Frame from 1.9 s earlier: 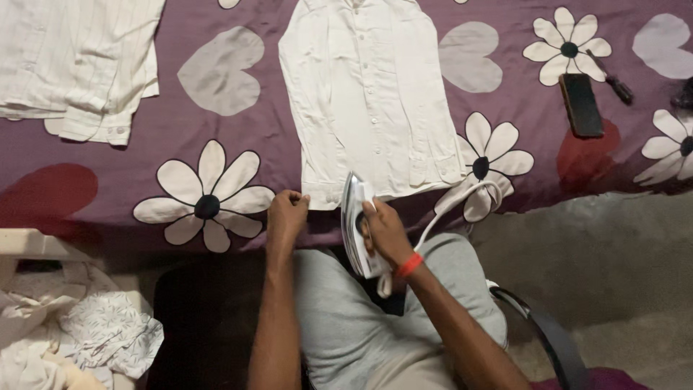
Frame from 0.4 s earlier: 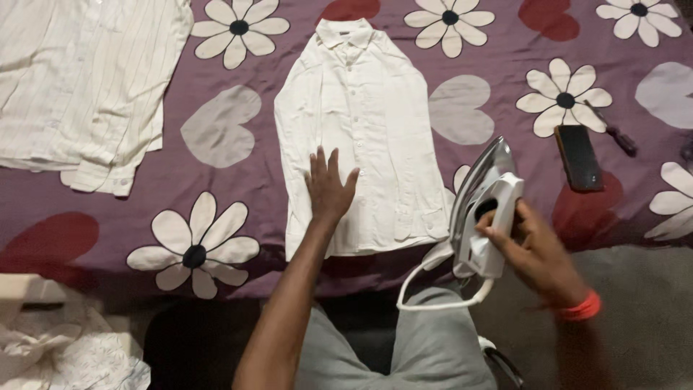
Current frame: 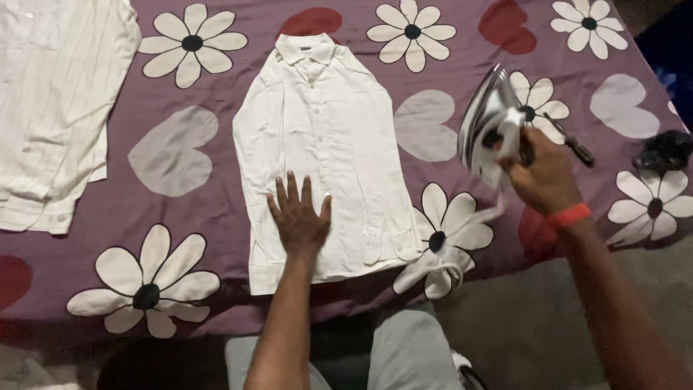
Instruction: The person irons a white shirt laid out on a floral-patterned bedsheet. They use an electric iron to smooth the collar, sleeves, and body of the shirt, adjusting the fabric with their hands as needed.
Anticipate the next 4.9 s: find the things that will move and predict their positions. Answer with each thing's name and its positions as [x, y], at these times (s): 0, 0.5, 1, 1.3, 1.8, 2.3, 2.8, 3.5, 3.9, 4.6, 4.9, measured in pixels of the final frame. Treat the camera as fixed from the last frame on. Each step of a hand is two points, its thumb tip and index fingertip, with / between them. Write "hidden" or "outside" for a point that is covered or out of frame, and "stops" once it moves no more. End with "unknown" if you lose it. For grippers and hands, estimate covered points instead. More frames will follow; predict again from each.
white electric iron: [493, 128] [438, 77] [443, 82] [446, 79] [427, 85] stops
black smartphone: [547, 176] [547, 176] [547, 176] [547, 176] [547, 176] [534, 164] [505, 156] [502, 151] stops
left hand: [329, 196]/[305, 175] [326, 192]/[304, 172] [327, 194]/[306, 173] [327, 191]/[306, 170] [327, 191]/[306, 171] [325, 190]/[303, 169] [326, 191]/[304, 170] [325, 194]/[303, 174] [327, 196]/[304, 176] [325, 200]/[304, 181] [301, 181]/[279, 162]
right hand: [500, 156]/[507, 137] [436, 104]/[445, 92] [433, 107]/[442, 99] [435, 105]/[447, 98] [451, 125]/[460, 114] [515, 167]/[542, 157] [489, 162]/[512, 146] [486, 158]/[510, 134] [488, 163]/[509, 134] [401, 173]/[409, 155] [326, 150]/[340, 124]

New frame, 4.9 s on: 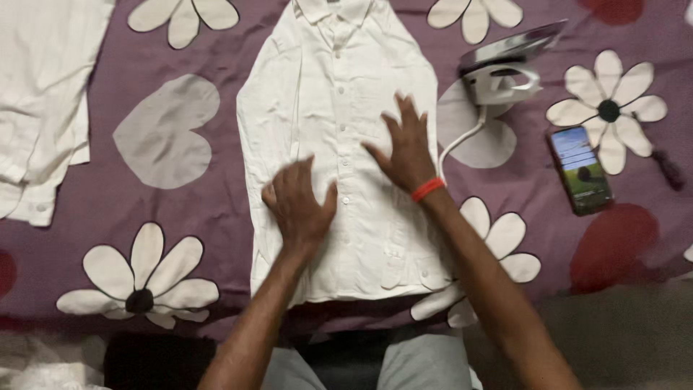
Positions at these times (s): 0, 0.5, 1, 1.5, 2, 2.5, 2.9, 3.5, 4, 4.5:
plain white shirt: [343, 149] [343, 149] [343, 149] [343, 149] [343, 149] [343, 149] [331, 175] [320, 147] [286, 133] outside
left hand: [335, 188]/[309, 159] [298, 128]/[279, 90] [305, 135]/[286, 97] [314, 154]/[294, 116] [318, 167]/[298, 127] [299, 153]/[285, 119] [277, 107]/[255, 105] [266, 90]/[264, 92] [170, 133]/[183, 101] unknown
right hand: [364, 146]/[383, 114] [349, 116]/[375, 94] [355, 120]/[374, 99] [361, 140]/[381, 121] [367, 154]/[389, 138] [361, 146]/[381, 128] [375, 101]/[392, 103] [362, 72]/[357, 69] [415, 91]/[394, 59] unknown

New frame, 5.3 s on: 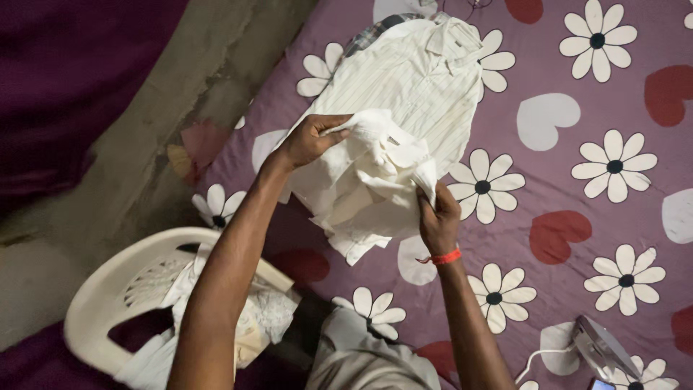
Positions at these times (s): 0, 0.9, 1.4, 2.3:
plain white shirt: [366, 182] [368, 117] [367, 102] [369, 96]
left hand: [349, 136]/[358, 121] [378, 75]/[360, 87] [382, 86]/[386, 80] [363, 97]/[359, 91]
right hand: [422, 195]/[420, 182] [426, 109]/[420, 126] [424, 116]/[428, 115] [440, 95]/[452, 91]

